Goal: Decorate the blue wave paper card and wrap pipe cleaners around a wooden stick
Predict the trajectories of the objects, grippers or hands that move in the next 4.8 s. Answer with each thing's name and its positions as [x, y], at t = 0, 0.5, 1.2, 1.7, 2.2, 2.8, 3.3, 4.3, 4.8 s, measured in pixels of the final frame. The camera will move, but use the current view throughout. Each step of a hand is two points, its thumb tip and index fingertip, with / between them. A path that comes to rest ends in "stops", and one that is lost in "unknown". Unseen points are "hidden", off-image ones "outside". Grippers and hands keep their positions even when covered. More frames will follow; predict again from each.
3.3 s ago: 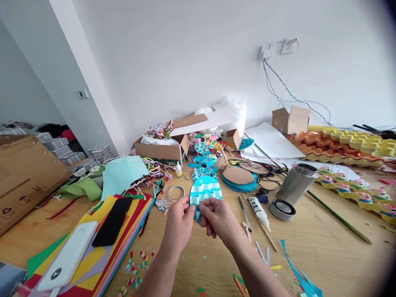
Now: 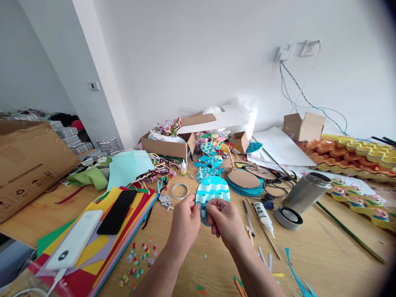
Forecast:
round blue card with wavy paper strips: [212, 199] [207, 195] [200, 190] [206, 193] [217, 200] [200, 184] [202, 183] [198, 175] [204, 176]
right hand: [206, 207]/[208, 211] [213, 205]/[216, 213] [284, 281]/[286, 288] outside [268, 226]/[271, 237] [240, 187]/[238, 186] [227, 197]/[222, 201] [223, 191]/[222, 199] [205, 197]/[209, 204]

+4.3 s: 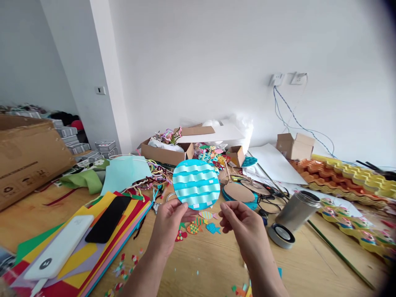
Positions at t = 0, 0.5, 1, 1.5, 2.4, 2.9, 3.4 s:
left hand: [192, 202]/[195, 203] [199, 207]/[204, 208] stops
right hand: [219, 203]/[218, 211] [201, 207]/[205, 216] [201, 210]/[203, 217] [201, 210]/[202, 218] [202, 214]/[199, 220] [202, 214]/[201, 221] [202, 213]/[202, 221]

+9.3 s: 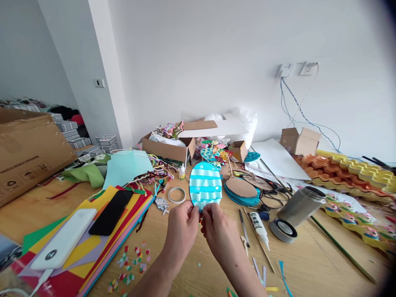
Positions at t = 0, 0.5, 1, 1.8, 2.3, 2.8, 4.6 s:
left hand: [200, 206]/[203, 216] [201, 206]/[204, 214] [201, 204]/[206, 209] [201, 205]/[206, 210] [201, 205]/[206, 212] [201, 205]/[206, 209] [199, 203]/[204, 204]

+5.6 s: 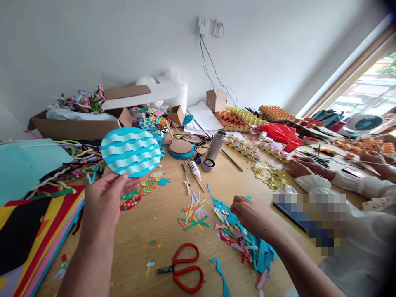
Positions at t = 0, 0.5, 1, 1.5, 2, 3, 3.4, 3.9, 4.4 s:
round blue card with wavy paper strips: [131, 153] [139, 155] [148, 159] [139, 156] [136, 151] [143, 150] [148, 152] [150, 153] [147, 153]
left hand: [133, 175]/[133, 172] [137, 176]/[136, 174] [135, 176]/[141, 177] [126, 175]/[132, 175] [137, 172]/[145, 170] unknown
right hand: [236, 209]/[233, 219] [238, 208]/[233, 214] [188, 158]/[180, 163] [161, 162]/[157, 162] [153, 162]/[151, 161] [150, 175]/[146, 181] [153, 175]/[151, 182] stops

